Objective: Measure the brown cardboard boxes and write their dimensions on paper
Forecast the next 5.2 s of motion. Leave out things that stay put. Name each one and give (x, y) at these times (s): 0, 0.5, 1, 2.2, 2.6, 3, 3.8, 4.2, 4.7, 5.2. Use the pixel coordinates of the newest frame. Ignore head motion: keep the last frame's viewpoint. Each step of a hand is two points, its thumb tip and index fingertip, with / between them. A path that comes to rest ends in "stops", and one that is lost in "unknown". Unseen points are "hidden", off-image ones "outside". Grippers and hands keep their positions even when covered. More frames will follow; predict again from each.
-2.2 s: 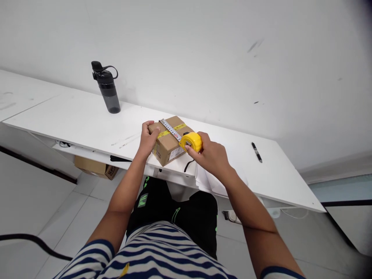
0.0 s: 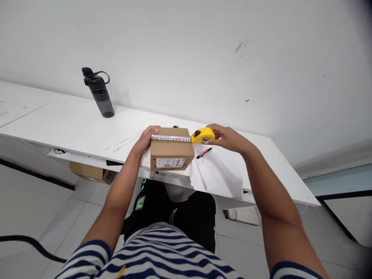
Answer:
brown cardboard box with yellow tape: (171, 149) (171, 154) (153, 147) (153, 150) (153, 148) (153, 149) (153, 156) (152, 156) (155, 147) (163, 149)
yellow tape measure: (203, 136) (161, 132) (161, 120) (175, 134) (188, 135) (186, 135) (146, 131) (143, 130) (175, 118) (172, 119)
left hand: (159, 129)/(159, 129) (158, 129)/(158, 130) (137, 144)/(135, 138) (138, 146)/(140, 136) (138, 145)/(140, 135) (137, 146)/(139, 134) (138, 144)/(132, 130) (136, 146)/(124, 130) (141, 143)/(133, 130) (157, 146)/(137, 130)
right hand: (205, 143)/(203, 133) (164, 141)/(164, 129) (161, 127)/(163, 108) (177, 142)/(176, 124) (189, 142)/(189, 127) (187, 142)/(187, 125) (146, 136)/(146, 121) (144, 135)/(146, 121) (171, 120)/(180, 112) (169, 125)/(175, 113)

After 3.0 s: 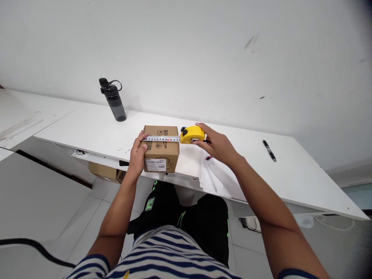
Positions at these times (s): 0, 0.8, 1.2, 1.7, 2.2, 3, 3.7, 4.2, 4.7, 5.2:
brown cardboard box with yellow tape: (161, 149) (161, 155) (160, 156) (162, 147) (170, 149) (178, 150) (179, 150) (179, 152) stops
yellow tape measure: (192, 135) (153, 132) (151, 130) (181, 118) (178, 119) (206, 135) (192, 131) (182, 118) (176, 127) (193, 147)
left hand: (146, 145)/(147, 135) (146, 144)/(142, 131) (144, 146)/(134, 131) (150, 143)/(142, 131) (164, 146)/(145, 131) (162, 145)/(168, 136) (163, 144)/(165, 129) (167, 143)/(149, 127) (165, 138)/(164, 135) (171, 139)/(177, 128)
right hand: (194, 141)/(194, 125) (153, 136)/(153, 122) (152, 135)/(154, 122) (177, 120)/(186, 112) (175, 125)/(181, 114) (206, 143)/(204, 130) (192, 138)/(192, 126) (178, 120)/(185, 114) (173, 130)/(176, 119) (191, 152)/(191, 137)

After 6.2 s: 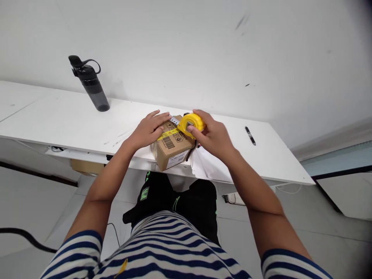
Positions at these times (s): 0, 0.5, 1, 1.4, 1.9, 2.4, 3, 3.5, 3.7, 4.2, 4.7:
brown cardboard box with yellow tape: (173, 144) (171, 141) (168, 147) (166, 152) (167, 148) (166, 145) (165, 146) (167, 150) (168, 142) (169, 128) (169, 128)
yellow tape measure: (191, 125) (186, 106) (168, 118) (152, 124) (177, 133) (204, 141) (196, 136) (151, 123) (176, 110) (200, 161) (202, 162)
red pen: (199, 146) (199, 146) (199, 146) (199, 146) (199, 146) (199, 146) (199, 146) (199, 146) (199, 146) (199, 146) (209, 135)
left hand: (161, 128)/(171, 117) (155, 125)/(146, 111) unknown
right hand: (188, 129)/(191, 113) (185, 110)/(192, 92) (169, 123)/(170, 105) (152, 128)/(148, 111) (178, 138)/(173, 122) (206, 149)/(202, 130) (196, 143)/(192, 128) (151, 129)/(150, 117) (176, 118)/(179, 102) (207, 173)/(202, 151) (209, 138)/(206, 136)

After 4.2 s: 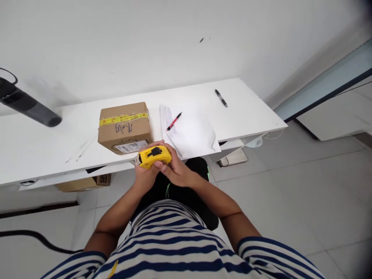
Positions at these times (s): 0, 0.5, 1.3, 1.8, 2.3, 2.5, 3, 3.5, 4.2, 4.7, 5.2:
yellow tape measure: (155, 157) (171, 149) (170, 151) (170, 152) (170, 151) (170, 151) (170, 151) (168, 150) (168, 154) (119, 162) (96, 123)
red pen: (174, 121) (168, 119) (188, 124) (186, 125) (187, 125) (187, 125) (187, 125) (188, 123) (176, 131) (154, 135) (154, 135)
left hand: (160, 166)/(155, 147) (179, 159)/(178, 141) (177, 159)/(177, 144) (177, 159)/(177, 146) (177, 159)/(176, 146) (177, 159)/(177, 146) (177, 158)/(176, 145) (175, 158)/(175, 145) (174, 159)/(173, 148) (119, 187)/(98, 145) unknown
right hand: (163, 167)/(157, 143) (175, 121)/(173, 119) (171, 123)/(177, 131) (172, 127)/(177, 134) (171, 126)/(178, 133) (172, 125)/(179, 133) (173, 125)/(180, 133) (174, 125)/(181, 132) (178, 125)/(178, 119) (128, 183)/(120, 149) (97, 133)/(103, 120)

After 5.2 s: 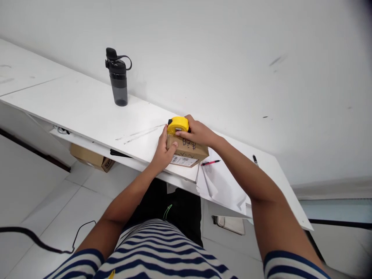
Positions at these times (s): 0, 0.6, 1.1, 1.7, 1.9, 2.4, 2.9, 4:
brown cardboard box with yellow tape: (188, 143) (187, 148) (188, 148) (190, 147) (188, 147) (186, 147) (189, 143) (173, 141)
yellow tape measure: (178, 126) (221, 145) (211, 139) (199, 118) (198, 118) (195, 121) (211, 158) (200, 112)
right hand: (176, 133)/(181, 126) (216, 153)/(222, 148) (206, 146)/(213, 141) (194, 119)/(202, 109) (195, 122)/(200, 111) (190, 122)/(198, 112) (205, 160)/(218, 148) (199, 118)/(204, 103)

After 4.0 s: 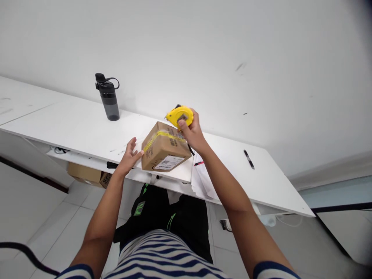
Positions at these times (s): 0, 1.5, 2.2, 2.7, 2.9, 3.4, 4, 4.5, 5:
brown cardboard box with yellow tape: (165, 147) (159, 150) (162, 158) (159, 145) (159, 141) stops
yellow tape measure: (180, 117) (195, 138) (149, 130) (199, 162) (205, 188) (203, 177) stops
red pen: (199, 164) (199, 164) (199, 164) (199, 164) (199, 164) (206, 159) (224, 169) stops
left hand: (145, 150)/(139, 139) (151, 145)/(147, 134) (152, 147)/(137, 133) (153, 147)/(134, 133) (190, 198)/(180, 163) (210, 186)/(205, 176) (210, 183)/(205, 174) stops
right hand: (179, 122)/(183, 109) (195, 145)/(192, 132) (151, 137)/(149, 124) (193, 176)/(209, 153) (204, 202)/(215, 177) (218, 160)/(214, 154) (216, 158)/(210, 164) (211, 160)/(215, 170) (211, 160)/(215, 169)

